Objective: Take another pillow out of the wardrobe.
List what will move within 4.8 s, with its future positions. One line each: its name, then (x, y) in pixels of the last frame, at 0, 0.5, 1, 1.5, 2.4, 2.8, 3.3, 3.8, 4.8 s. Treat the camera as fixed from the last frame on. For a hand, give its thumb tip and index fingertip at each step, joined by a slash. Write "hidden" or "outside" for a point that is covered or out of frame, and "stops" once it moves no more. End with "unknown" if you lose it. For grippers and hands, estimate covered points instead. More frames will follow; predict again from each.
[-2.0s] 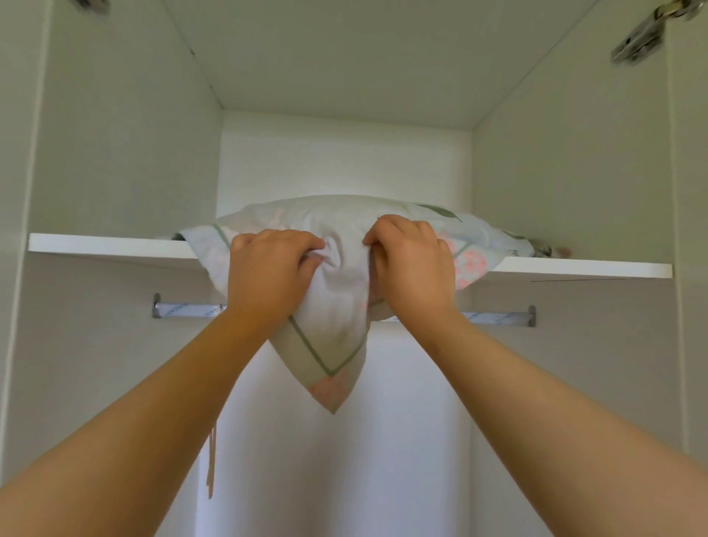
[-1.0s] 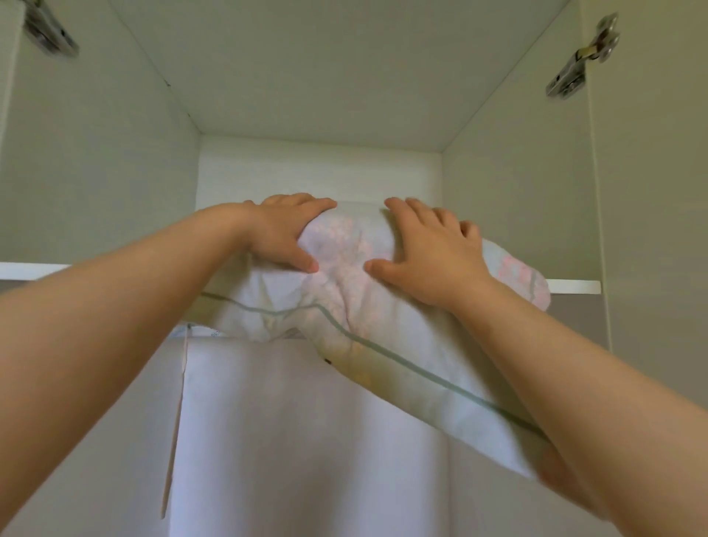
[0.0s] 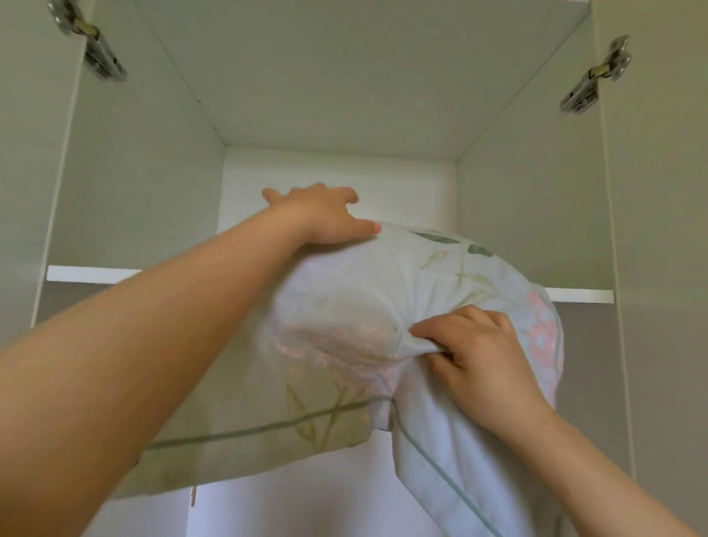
floral pillow: (354, 343) (369, 374) (359, 386) (359, 384) (388, 356) (377, 374) (344, 495) outside hidden
left hand: (380, 225)/(352, 201) (322, 226)/(317, 245) (302, 304)/(284, 328) (340, 234)/(311, 227) (321, 212)/(246, 215) (297, 236)/(290, 237) (299, 327)/(296, 325) (313, 509)/(311, 429) outside
right hand: (432, 351)/(407, 343) (412, 301)/(409, 312) (402, 242)/(416, 217) (376, 230)/(391, 239) (384, 260)/(405, 248) (370, 224)/(396, 195) (320, 293)/(351, 264) (313, 434)/(335, 444) outside

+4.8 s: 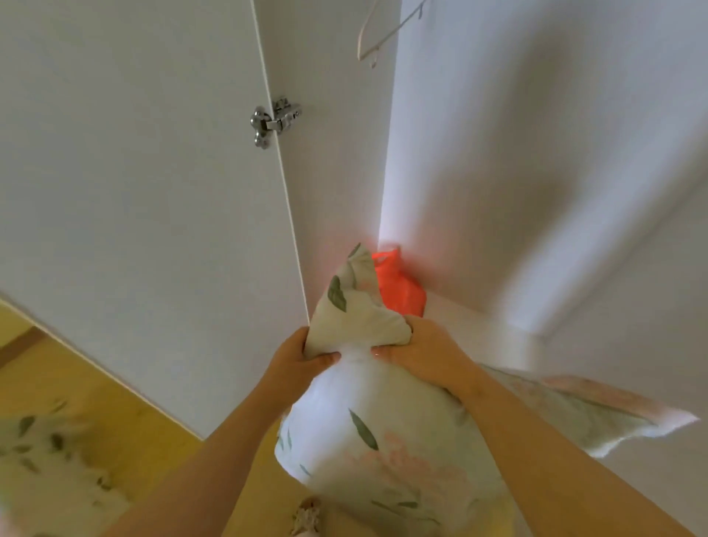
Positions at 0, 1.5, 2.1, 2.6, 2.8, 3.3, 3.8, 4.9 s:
floral pillow: (398, 432) (274, 469) (418, 517) (488, 504) (483, 484) (464, 462) outside outside
white left wardrobe door: (149, 199) (111, 208) (316, 219) (388, 179) (405, 165) (413, 165) (354, 86) (354, 86)
left hand: (338, 352)/(331, 332) (143, 375)/(132, 371) (339, 379)/(320, 369) (451, 357)/(422, 305) (457, 341)/(432, 292) (467, 347)/(455, 287) (449, 466)/(495, 431) outside
right hand: (368, 346)/(370, 327) (247, 398)/(270, 373) (400, 430)/(415, 418) (487, 414)/(494, 414) (490, 402)/(499, 408) (481, 406)/(492, 413) (456, 463)/(475, 456) outside

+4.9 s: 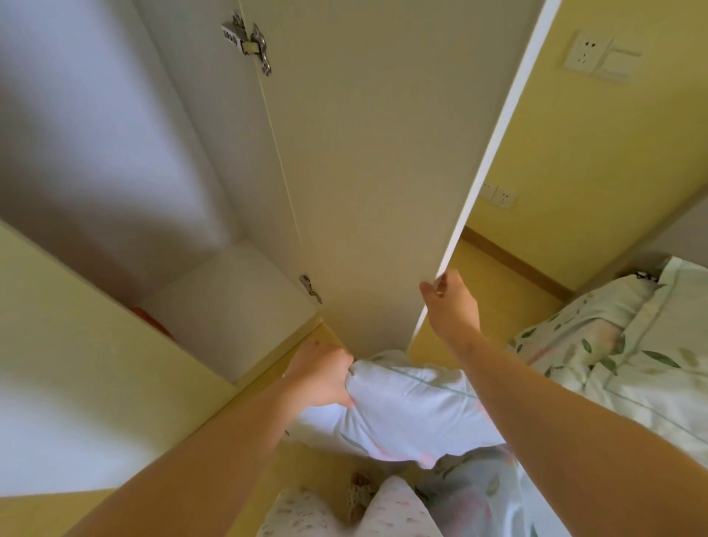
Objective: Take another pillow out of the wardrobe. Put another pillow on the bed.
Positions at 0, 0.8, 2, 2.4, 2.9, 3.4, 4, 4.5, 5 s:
floral pillow: (404, 415) (212, 475) (15, 389) (21, 379) (19, 410) (58, 494) outside outside hidden
white right wardrobe door: (387, 155) (258, 127) (62, 40) (56, 39) (59, 66) (59, 66) (59, 66) hidden hidden
left hand: (355, 399)/(341, 383) (170, 435)/(156, 414) outside outside outside outside outside unknown
right hand: (425, 279)/(434, 289) (213, 344)/(234, 350) outside outside (43, 341)/(18, 281) (21, 465)/(26, 449) outside unknown

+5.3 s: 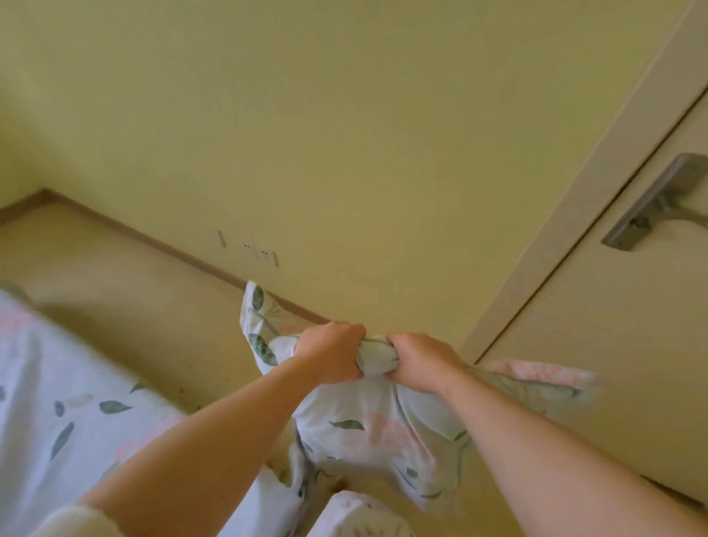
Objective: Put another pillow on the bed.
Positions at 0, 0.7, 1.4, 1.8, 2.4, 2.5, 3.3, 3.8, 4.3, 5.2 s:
floral pillow: (382, 421) (229, 243) (87, 180) outside outside outside outside outside outside hidden
left hand: (364, 367)/(361, 342) (204, 224)/(194, 219) (50, 169)/(39, 166) outside outside outside outside outside outside unknown
right hand: (383, 364)/(384, 353) (215, 220)/(209, 218) (62, 162)/(60, 164) outside outside outside outside outside outside unknown

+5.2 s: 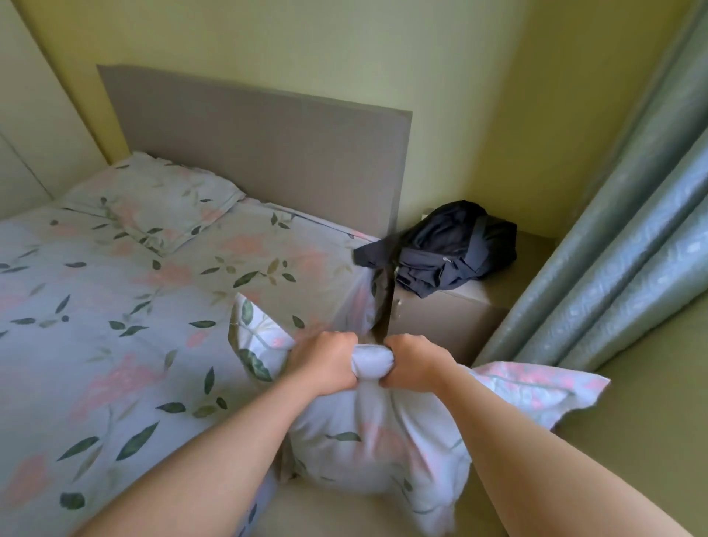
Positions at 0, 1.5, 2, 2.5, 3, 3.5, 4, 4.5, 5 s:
floral pillow: (382, 432) (280, 235) (289, 272) (286, 281) (284, 286) (270, 240) (278, 223) (279, 232) (280, 240)
left hand: (353, 372)/(350, 353) (246, 216)/(238, 208) (279, 273)/(261, 267) (266, 284)/(242, 285) (263, 290)/(240, 293) (240, 233)/(237, 242) (258, 220)/(241, 227) (262, 231)/(260, 240) (261, 249)/(257, 262)
right hand: (383, 376)/(386, 359) (270, 204)/(260, 200) (295, 261)/(293, 257) (297, 277)/(302, 262) (293, 286)/(303, 278) (279, 223)/(280, 222) (287, 202)/(286, 199) (299, 224)/(306, 219) (307, 224)/(303, 226)

